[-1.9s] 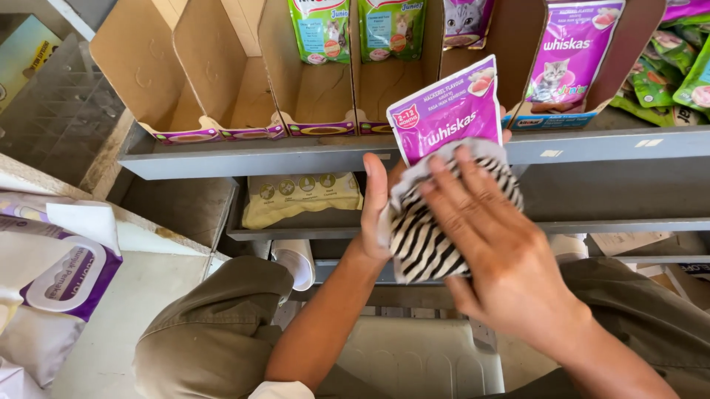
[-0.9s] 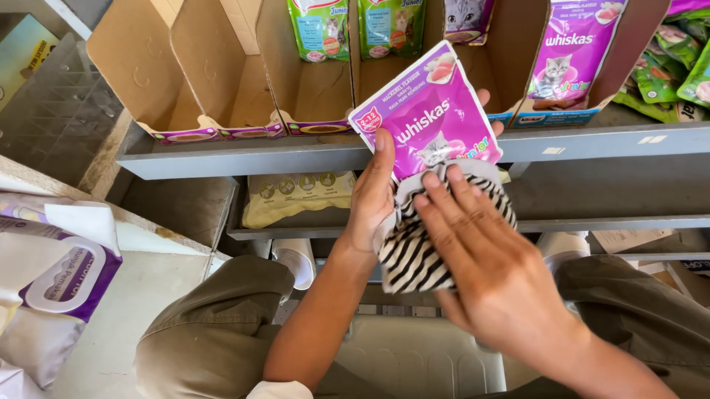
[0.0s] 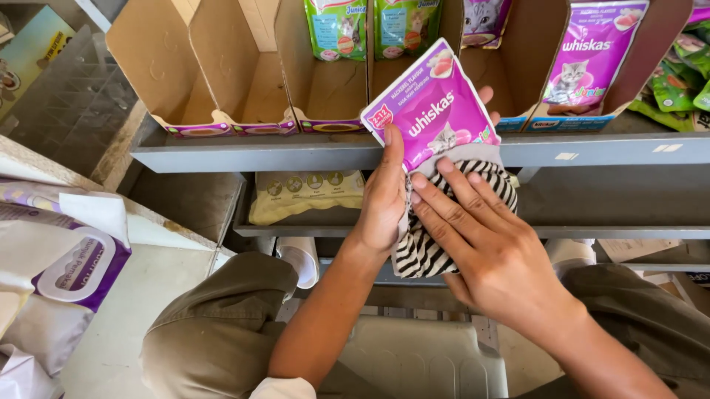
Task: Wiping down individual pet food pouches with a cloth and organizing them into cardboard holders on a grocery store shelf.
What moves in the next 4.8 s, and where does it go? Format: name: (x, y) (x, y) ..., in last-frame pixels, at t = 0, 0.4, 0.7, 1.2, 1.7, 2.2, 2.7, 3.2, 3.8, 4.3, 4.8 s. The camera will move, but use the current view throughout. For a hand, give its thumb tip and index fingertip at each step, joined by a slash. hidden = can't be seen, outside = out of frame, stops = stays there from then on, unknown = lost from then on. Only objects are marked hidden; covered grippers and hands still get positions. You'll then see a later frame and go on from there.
purple Whiskas Junior pouch: (435, 120) (415, 115) (416, 112) (419, 114) (418, 113) (445, 124) (419, 111) (449, 113) (405, 102) (419, 109) (407, 97)
black and white striped cloth: (449, 213) (520, 174) (445, 194) (481, 173) (523, 176) (529, 190) (525, 189) (492, 212) (566, 177) (496, 187) (449, 197)
left hand: (386, 124)/(451, 81) (369, 116)/(428, 70) (368, 119)/(429, 70) (373, 124)/(434, 85) (366, 121)/(418, 66) (408, 130)/(454, 133) (358, 118)/(418, 100) (455, 162)/(460, 107) (379, 116)/(405, 90) (367, 122)/(431, 71) (363, 114)/(418, 75)
right hand: (455, 256)/(421, 192) (525, 190)/(520, 124) (456, 247)/(430, 174) (481, 225)/(477, 140) (550, 146)/(523, 138) (511, 172)/(511, 177) (503, 169)/(509, 173) (467, 188)/(476, 188) (606, 176)/(595, 141) (516, 167)/(510, 131) (455, 236)/(432, 169)

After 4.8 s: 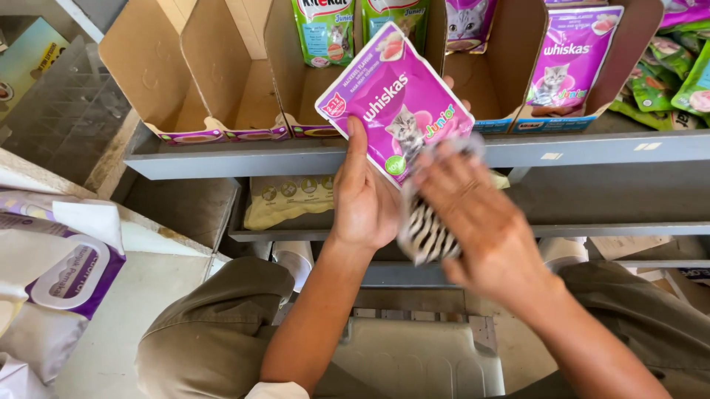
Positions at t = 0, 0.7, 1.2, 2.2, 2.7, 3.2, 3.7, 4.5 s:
purple Whiskas Junior pouch: (395, 106) (407, 113) (410, 117) (408, 113) (407, 113) (410, 119) (414, 120) (413, 125)
black and white striped cloth: (439, 202) (472, 181) (465, 186) (477, 183) (461, 197) (450, 209) (474, 185) (497, 162)
left hand: (354, 123)/(406, 85) (368, 123)/(428, 85) (368, 127)/(428, 89) (365, 121)/(428, 79) (364, 126)/(426, 84) (368, 128)/(433, 91) stops
right hand: (446, 239)/(422, 174) (468, 232)/(455, 147) (471, 238)/(453, 152) (472, 235)/(448, 154) (464, 240)/(438, 167) (452, 260)/(422, 183) (472, 233)/(448, 155) (504, 203)/(481, 133)

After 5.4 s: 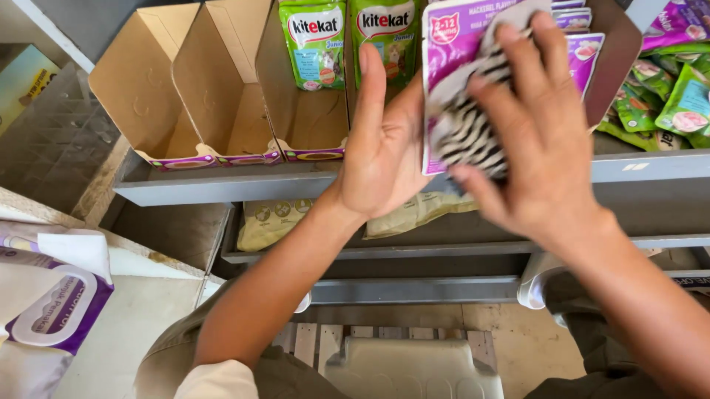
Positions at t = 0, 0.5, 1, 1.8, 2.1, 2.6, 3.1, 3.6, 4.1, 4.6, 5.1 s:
purple Whiskas Junior pouch: (483, 80) (472, 87) (454, 78) (431, 91) (450, 114) (468, 111) (459, 130) (417, 82) (418, 87) (473, 108) (613, 87)
black and white striped cloth: (484, 102) (452, 122) (483, 105) (590, 90) (478, 104) (453, 141) (479, 126) (453, 158) (454, 175) (459, 166) (681, 129)
left hand: (359, 57)/(496, 37) (349, 89)/(448, 83) (347, 83)/(481, 47) (413, 106)/(413, 61) (359, 115)/(454, 77) (381, 120)/(441, 105) (385, 121)/(468, 92) (375, 102)/(409, 73) (366, 97)/(411, 64) (400, 126)/(482, 115) (595, 101)/outside
right hand: (445, 155)/(473, 76) (412, 181)/(405, 124) (454, 132)/(491, 30) (660, 89)/(605, 11) (453, 142)/(471, 63) (426, 197)/(427, 124) (443, 167)/(475, 84) (436, 203)/(426, 152) (440, 223)/(430, 158) (430, 216)/(468, 116) (643, 129)/(662, 110)

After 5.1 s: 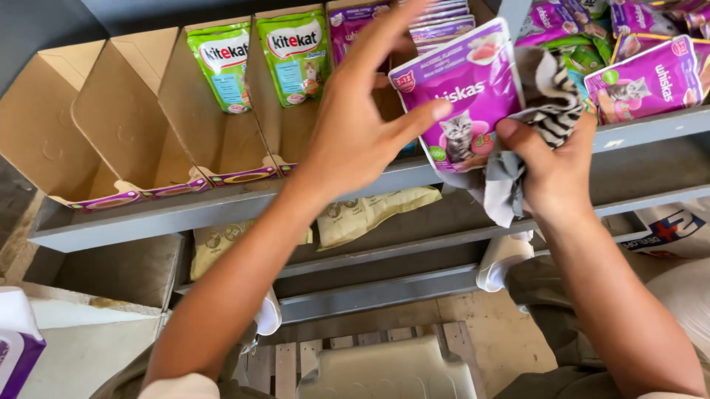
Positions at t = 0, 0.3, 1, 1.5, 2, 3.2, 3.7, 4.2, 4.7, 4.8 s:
purple Whiskas Junior pouch: (460, 100) (510, 50) (459, 84) (462, 91) (463, 80) stops
black and white striped cloth: (538, 127) (614, 91) (448, 168) (467, 170) (452, 169) (443, 165) (442, 167) (433, 162) (454, 163) (458, 164)
purple Whiskas Junior pouch: (643, 84) (643, 84) (643, 84) (643, 84) (643, 84) (643, 84) (643, 84) (643, 84) (643, 84) (672, 78)
left hand: (444, 115)/(426, 4) (499, 53)/(475, 50) (447, 78)/(450, 44) (456, 114)/(454, 40) (459, 79)/(465, 11) (377, 243)/(376, 244) (504, 288)/(495, 293) (651, 318)/(621, 324) (669, 66)/(659, 54) (662, 69)/(653, 51)
right hand: (510, 130)/(520, 112) (599, 86)/(616, 73) (458, 192)/(464, 127) (463, 182)/(464, 128) (455, 193)/(452, 122) (450, 194)/(453, 127) (448, 195)/(450, 129) (441, 197)/(450, 120) (441, 195)/(461, 189) (445, 200)/(461, 193)

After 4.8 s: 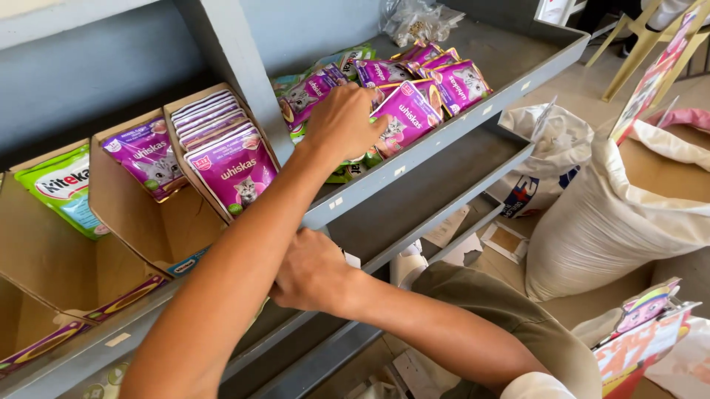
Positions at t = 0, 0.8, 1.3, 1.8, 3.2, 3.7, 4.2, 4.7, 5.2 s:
black and white striped cloth: (249, 256) (272, 251) (243, 219) (133, 372) (164, 325) (160, 345) (160, 358) (163, 325) (144, 368)
purple Whiskas Junior pouch: (402, 120) (224, 125) (187, 271) (232, 275) (224, 292) (215, 292) (245, 284) (219, 310) (201, 289)
left hand: (381, 121)/(373, 108) (190, 155)/(171, 108) (117, 325)/(128, 300) (99, 372)/(177, 301) (89, 372)/(160, 299) (72, 384)/(159, 297) (113, 368)/(176, 305) (77, 386)/(147, 299) (64, 382)/(132, 321)
right hand: (261, 288)/(280, 272) (258, 256)/(242, 225) (258, 222)/(266, 218) outside/(96, 367) (179, 385)/(132, 318) (175, 374)/(140, 312) outside/(122, 352) (173, 372)/(135, 305) outside/(120, 345)

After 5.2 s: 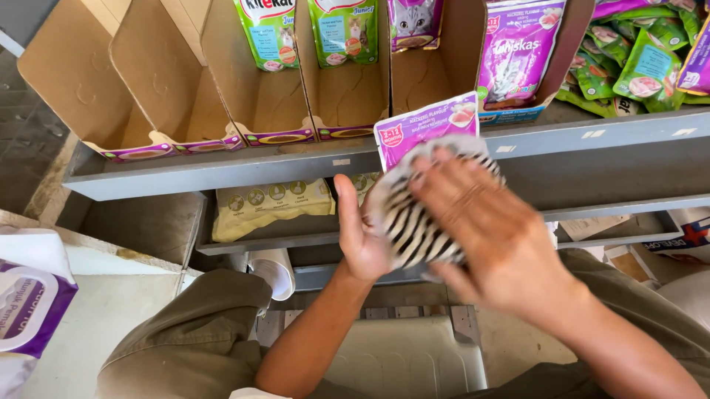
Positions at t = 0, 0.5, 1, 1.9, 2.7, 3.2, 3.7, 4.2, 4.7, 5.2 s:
black and white striped cloth: (427, 203) (450, 187) (461, 171) (440, 195) (420, 212) (445, 189) (427, 203) (442, 204) (440, 188) (502, 146)
purple Whiskas Junior pouch: (433, 161) (446, 182) (438, 180) (439, 165) (430, 160) (417, 162) (435, 157) (411, 152) (411, 148) (384, 136)
left hand: (340, 182)/(422, 156) (368, 194)/(431, 159) (354, 190)/(439, 151) (345, 184)/(434, 154) (342, 177)/(421, 159) (364, 178)/(413, 147) (357, 174)/(426, 148) (376, 174)/(402, 166) (375, 166)/(411, 140) (342, 151)/(368, 124)
right hand: (427, 249)/(427, 172) (431, 247)/(435, 165) (437, 225)/(458, 147) (433, 246)/(431, 169) (417, 261)/(402, 191) (435, 239)/(437, 161) (430, 246)/(421, 178) (427, 261)/(415, 193) (435, 242)/(429, 169) (491, 176)/(504, 111)

